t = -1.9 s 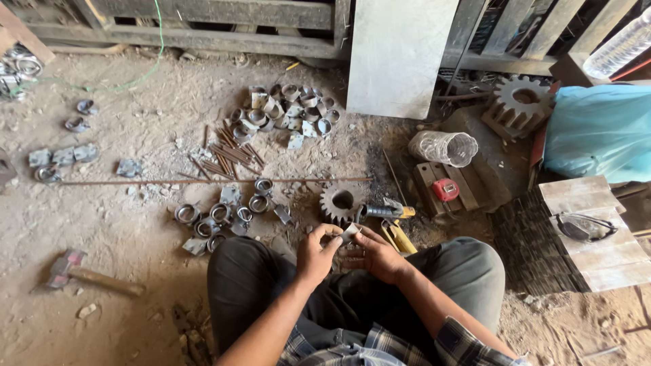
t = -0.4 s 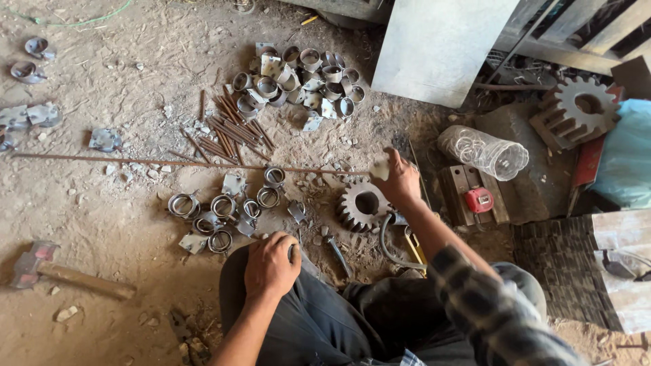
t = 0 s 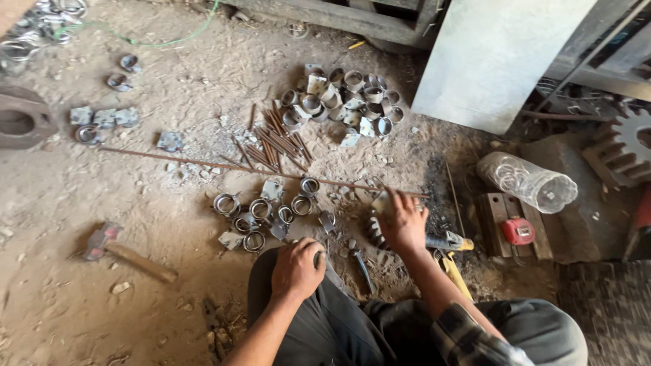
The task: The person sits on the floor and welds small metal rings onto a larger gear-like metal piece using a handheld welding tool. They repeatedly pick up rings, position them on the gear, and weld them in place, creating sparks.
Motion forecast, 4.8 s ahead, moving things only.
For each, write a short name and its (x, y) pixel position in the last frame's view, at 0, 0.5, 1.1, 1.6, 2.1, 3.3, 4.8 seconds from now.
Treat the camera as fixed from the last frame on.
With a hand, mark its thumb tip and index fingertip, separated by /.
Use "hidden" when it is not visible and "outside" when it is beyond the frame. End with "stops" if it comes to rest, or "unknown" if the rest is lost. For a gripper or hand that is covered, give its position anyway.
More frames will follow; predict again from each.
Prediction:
metal sleeve with bracket plate: (381, 202) (392, 226) (409, 274) (412, 263) (434, 250) (435, 264) (434, 264)
short rusty rod: hidden hidden hidden (294, 153) (386, 260) (392, 287) (390, 290)
left hand: (322, 255)/(320, 253) (294, 180)/(294, 177) (286, 160)/(257, 134) (287, 148)/(278, 147) (360, 258)/(352, 249) (372, 292)/(366, 282) (370, 298)/(366, 294)
right hand: (380, 215)/(391, 191) (389, 242)/(399, 212) (398, 283)/(410, 256) (402, 271)/(417, 244) (455, 255)/(430, 243) (453, 280)/(436, 253) (446, 280)/(436, 255)

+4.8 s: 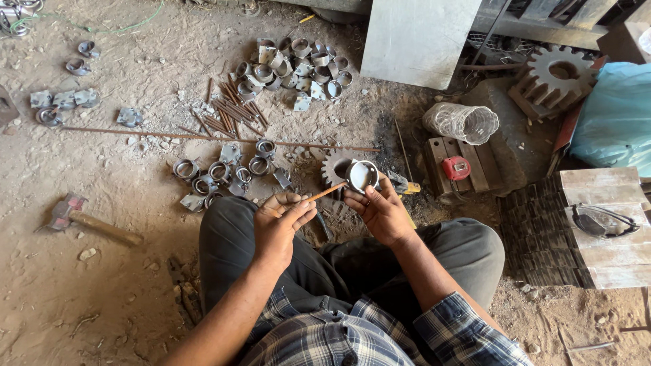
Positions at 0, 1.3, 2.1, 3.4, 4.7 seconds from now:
metal sleeve with bracket plate: (362, 176) (344, 192) (341, 194) (312, 217) (322, 214)
short rusty rod: (320, 195) (333, 201) (330, 202) (304, 224) (314, 217)
left hand: (303, 203)/(300, 200) (320, 213)/(318, 216) (317, 216)/(321, 220) (304, 229)/(308, 228) (310, 226)/(309, 230)
right hand: (370, 186)/(365, 171) (355, 201)/(348, 182) (351, 204)/(346, 184) (456, 141)/(468, 133) (439, 158)/(455, 135)

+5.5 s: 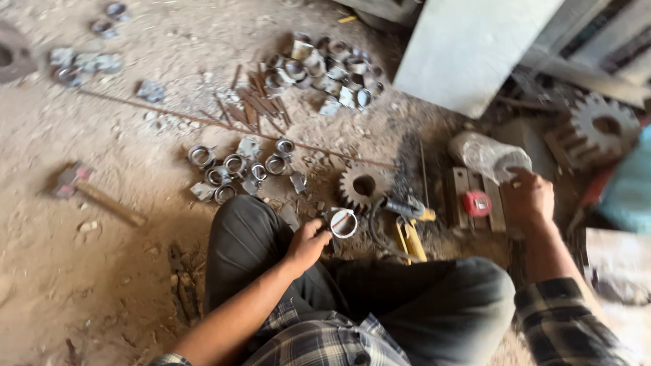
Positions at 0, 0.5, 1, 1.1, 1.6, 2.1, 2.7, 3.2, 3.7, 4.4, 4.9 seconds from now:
metal sleeve with bracket plate: (343, 223) (343, 225) (339, 227) (338, 228) (340, 230) (339, 233) (340, 228) (338, 226) (340, 228) (342, 229) (350, 235)
short rusty rod: (337, 226) (336, 229) (332, 232) (332, 232) (333, 234) (334, 233) (335, 232) (333, 233) hidden hidden (329, 240)
left hand: (330, 233)/(331, 232) (330, 234)/(335, 231) (330, 239)/(334, 232) (329, 240)/(334, 233) (331, 241)/(330, 236) (336, 245)/(338, 235) (336, 241)/(332, 233) (336, 242)/(331, 234) (329, 238)/(330, 231) (326, 237)/(331, 237) (331, 245)/(333, 243)
right hand: (500, 183)/(506, 169) (354, 231)/(356, 217) (348, 240)/(357, 225) (348, 240)/(355, 226) (352, 241)/(358, 227) (345, 249)/(344, 237) (356, 240)/(359, 228) (357, 237)/(358, 228) (357, 237)/(356, 231) (353, 239)/(365, 221) (358, 235)/(358, 223)

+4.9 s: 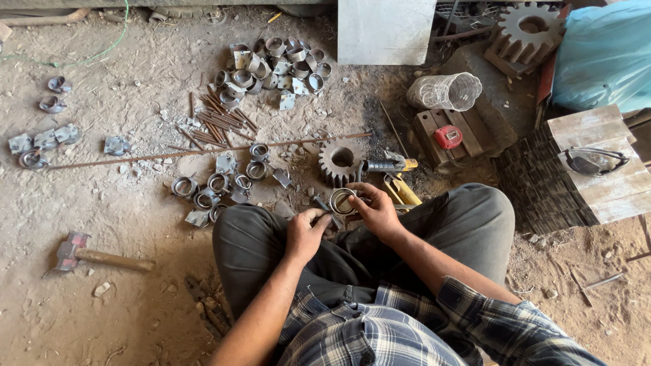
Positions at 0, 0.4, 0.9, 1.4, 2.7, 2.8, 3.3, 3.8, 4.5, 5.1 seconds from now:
left hand: (330, 217)/(331, 216) (327, 215)/(328, 214) (326, 211)/(321, 205) (319, 207)/(317, 205) (319, 207)/(318, 204) (320, 207)/(318, 204) (320, 205)/(318, 206) (319, 208)/(316, 206) stops

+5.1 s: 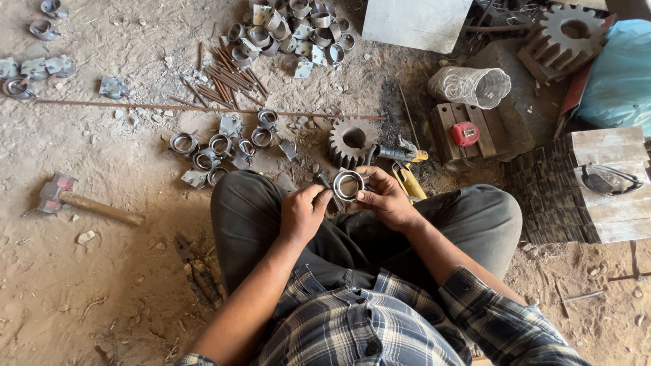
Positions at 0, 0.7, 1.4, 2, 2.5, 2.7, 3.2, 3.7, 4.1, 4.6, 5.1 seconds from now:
metal sleeve with bracket plate: (348, 186) (343, 196) (342, 196) (347, 184) (350, 183) (350, 184) (345, 185) (338, 187) (337, 186) (338, 185) (333, 182)
short rusty rod: (334, 193) hidden hidden (337, 193) (340, 189) (339, 189) (344, 187) (345, 187) (347, 185) (348, 183) (341, 179)
thin shiny metal ring: (348, 187) (344, 197) (344, 196) (348, 185) (351, 184) (350, 185) (345, 187) (338, 188) (337, 187) (338, 186) (332, 184)
left hand: (331, 191)/(325, 191) (342, 214)/(338, 203) (330, 189)/(324, 173) (330, 192)/(329, 190) (332, 196)/(324, 182) (329, 193)/(323, 186) (339, 201)/(329, 176) (330, 195)/(326, 178) (330, 194)/(324, 175) (329, 193)/(323, 175) (326, 190)/(314, 169)
right hand: (359, 193)/(355, 171) (354, 199)/(349, 176) (355, 197)/(347, 184) (359, 190)/(358, 168) (362, 190)/(360, 172) (362, 191)/(360, 173) (357, 193)/(355, 175) (365, 181)/(360, 175) (364, 183)/(361, 181) (363, 182)/(358, 179) (393, 171)/(387, 168)

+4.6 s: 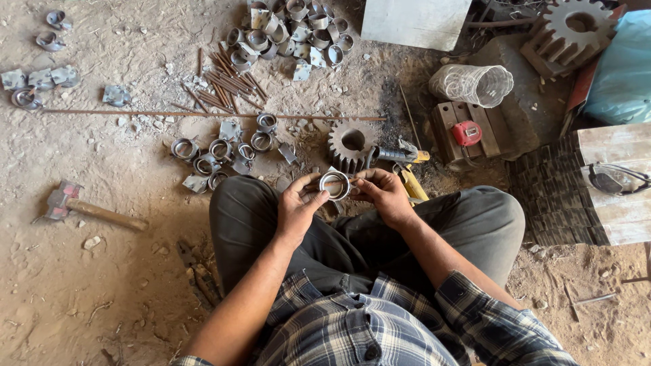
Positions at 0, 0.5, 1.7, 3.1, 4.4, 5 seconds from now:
metal sleeve with bracket plate: (335, 185) (330, 182) (325, 138) stops
short rusty rod: (345, 183) (338, 179) (337, 140) stops
thin shiny metal ring: (335, 186) (329, 184) (325, 139) stops
yellow and black welding electrode holder: (403, 155) (403, 155) (400, 145) (423, 184) (417, 174) (415, 173)
left hand: (326, 193)/(320, 175) (323, 190)/(311, 169) (320, 137)/(306, 123) (317, 136)/(313, 132) (317, 139)/(306, 130) (317, 138)/(304, 130)
right hand: (360, 181)/(356, 178) (392, 169)/(387, 166) (406, 148)/(396, 156) (417, 203)/(426, 197) (399, 200)/(409, 195) (396, 200)/(405, 196)

